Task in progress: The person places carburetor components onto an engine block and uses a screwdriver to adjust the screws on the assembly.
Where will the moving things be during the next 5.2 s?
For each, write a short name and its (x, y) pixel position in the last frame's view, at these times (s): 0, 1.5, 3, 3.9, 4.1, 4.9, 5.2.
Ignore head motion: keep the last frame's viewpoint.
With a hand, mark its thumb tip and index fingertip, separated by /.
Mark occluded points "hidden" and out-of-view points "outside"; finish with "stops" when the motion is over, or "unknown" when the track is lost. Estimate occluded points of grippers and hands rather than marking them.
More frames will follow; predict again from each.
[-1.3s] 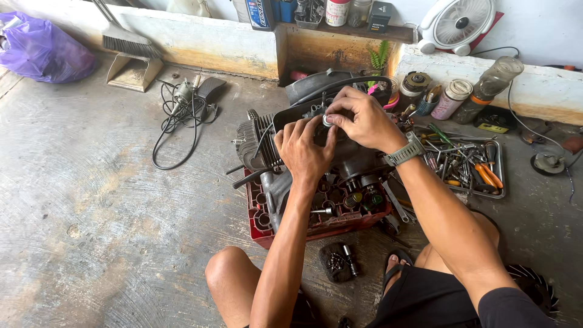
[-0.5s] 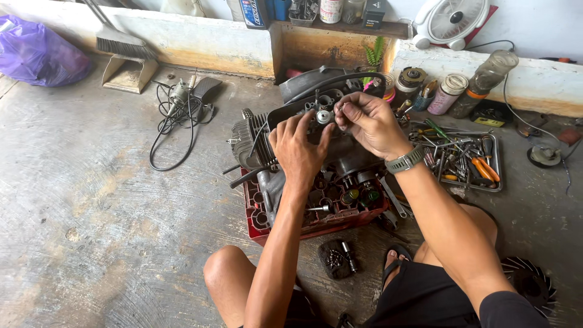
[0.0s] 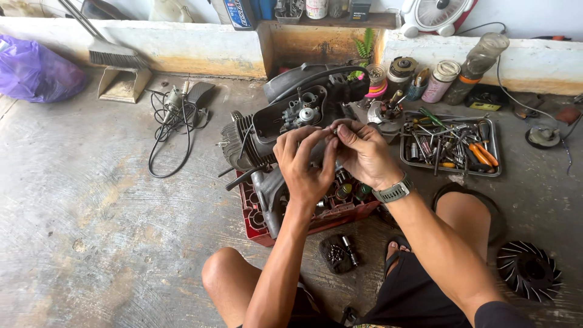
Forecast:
small metal screw: (333, 133) (343, 153) (338, 167) (344, 157) (342, 157) (278, 187) hidden
left hand: (336, 140)/(329, 131) (344, 154)/(342, 148) (340, 171)/(339, 166) (344, 160)/(341, 156) (344, 159)/(342, 155) (274, 189)/(275, 184) (253, 196)/(256, 192)
right hand: (341, 128)/(333, 126) (349, 155)/(348, 149) (344, 169)/(343, 161) (349, 158)/(347, 154) (347, 159)/(346, 153) (285, 189)/(280, 184) (270, 195)/(267, 192)

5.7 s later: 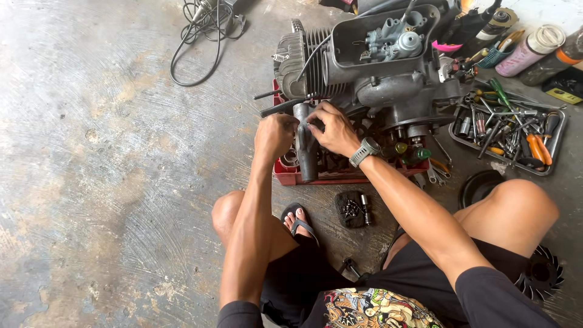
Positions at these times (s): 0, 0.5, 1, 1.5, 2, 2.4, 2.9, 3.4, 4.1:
round silver carburetor cap: (409, 41) (409, 41) (409, 41) (409, 41) (412, 41) (411, 41) (411, 42) (413, 36) (432, 14)
left hand: (295, 125)/(300, 122) (300, 130)/(306, 126) (301, 129)/(307, 126) (366, 102)/(364, 100) (409, 55)/(410, 36) (411, 55)/(412, 38) (409, 54)/(413, 37) (411, 39)/(417, 30) (436, 12)/(444, 3)
right hand: (309, 127)/(308, 122) (311, 127)/(308, 122) (313, 128)/(309, 119) (379, 111)/(378, 104) (432, 47)/(435, 30) (427, 46)/(429, 34) (429, 45)/(428, 35) (432, 37)/(430, 29) (457, 10)/(457, 3)

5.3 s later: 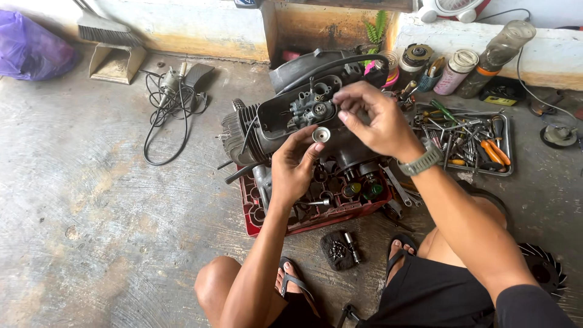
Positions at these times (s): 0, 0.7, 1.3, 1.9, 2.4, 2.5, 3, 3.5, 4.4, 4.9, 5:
round silver carburetor cap: (321, 135) (321, 133) (322, 132) (321, 131) (322, 136) (324, 138) (322, 143) (323, 143) (328, 146) (324, 142) (325, 142)
right hand: (341, 114)/(336, 99) (321, 117)/(313, 92) (321, 115)/(314, 91) (325, 110)/(321, 91) (326, 143)/(324, 130) (328, 147)/(325, 135) (328, 151)/(321, 147) (327, 150)/(316, 140) (335, 143)/(329, 138) (330, 139)/(327, 133) (330, 138)/(326, 132)

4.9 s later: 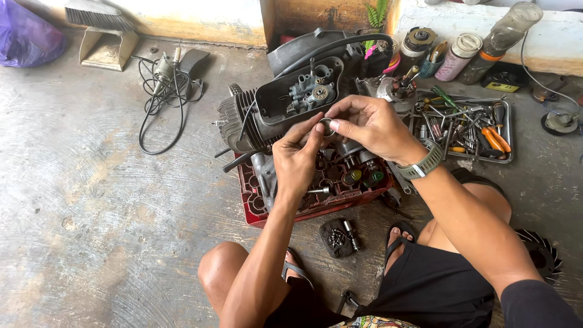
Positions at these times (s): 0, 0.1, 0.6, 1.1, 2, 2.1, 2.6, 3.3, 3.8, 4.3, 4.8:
round silver carburetor cap: (326, 127) (327, 127) (326, 126) (325, 128) (331, 132) (331, 133) (332, 132) (333, 134) (335, 131) (334, 116) (339, 77)
left hand: (321, 125)/(319, 112) (321, 125)/(319, 112) (331, 130)/(327, 115) (330, 135)/(325, 116) (328, 130)/(331, 125) (328, 130)/(331, 126) (326, 126)/(332, 125) (327, 129)/(330, 134) (328, 126)/(330, 128) (316, 113)/(328, 116) (308, 114)/(323, 115)
right hand: (332, 123)/(329, 117) (332, 122)/(328, 116) (334, 124)/(331, 116) (333, 127)/(331, 117) (337, 125)/(337, 122) (335, 126)/(335, 124) (338, 123)/(337, 122) (337, 128)/(337, 126) (336, 142)/(333, 120) (333, 127)/(333, 106) (341, 89)/(341, 70)

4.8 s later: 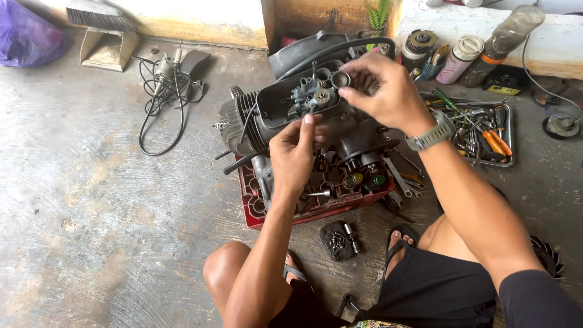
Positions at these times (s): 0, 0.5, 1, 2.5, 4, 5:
round silver carburetor cap: (341, 80) (327, 72) (325, 74) (326, 68) hidden hidden
yellow and black screwdriver: (354, 179) (354, 179) (354, 179) (364, 170) (360, 18) (345, 15)
left hand: (310, 117)/(325, 119) (304, 119)/(319, 121) (303, 119)/(317, 121) (346, 185)/(349, 184) (336, 99)/(342, 89) (324, 74)/(319, 70)
right hand: (344, 93)/(344, 74) (328, 80)/(328, 66) (328, 83)/(322, 64) (362, 176)/(365, 167) (332, 84)/(334, 77) (320, 60)/(326, 59)

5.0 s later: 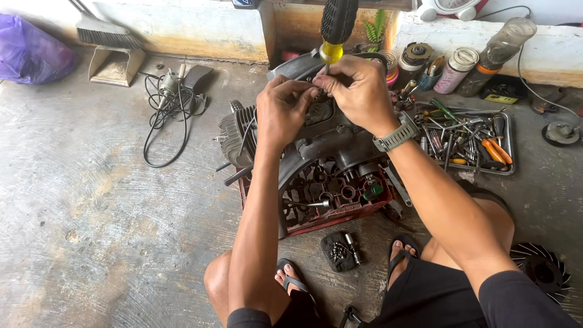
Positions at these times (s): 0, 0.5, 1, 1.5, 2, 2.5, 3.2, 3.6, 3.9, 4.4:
yellow and black screwdriver: (335, 36) (325, 40) (327, 39) (325, 36) (326, 37) (337, 40) (321, 37) (322, 39) (318, 41) (325, 35)
left hand: (317, 90)/(313, 87) (306, 93)/(305, 87) (320, 70)/(318, 41) (323, 59)/(333, 43) (320, 55)/(332, 29) (338, 61)/(336, 35) (323, 79)/(326, 72) stops
right hand: (312, 79)/(318, 77) (309, 81)/(316, 81) (313, 79)/(316, 73) (315, 86)/(320, 83) (317, 84)/(323, 86) (328, 80)/(325, 85) (314, 88)/(320, 84) (315, 87)/(320, 87) (314, 88)/(318, 87) (319, 89)/(325, 82)

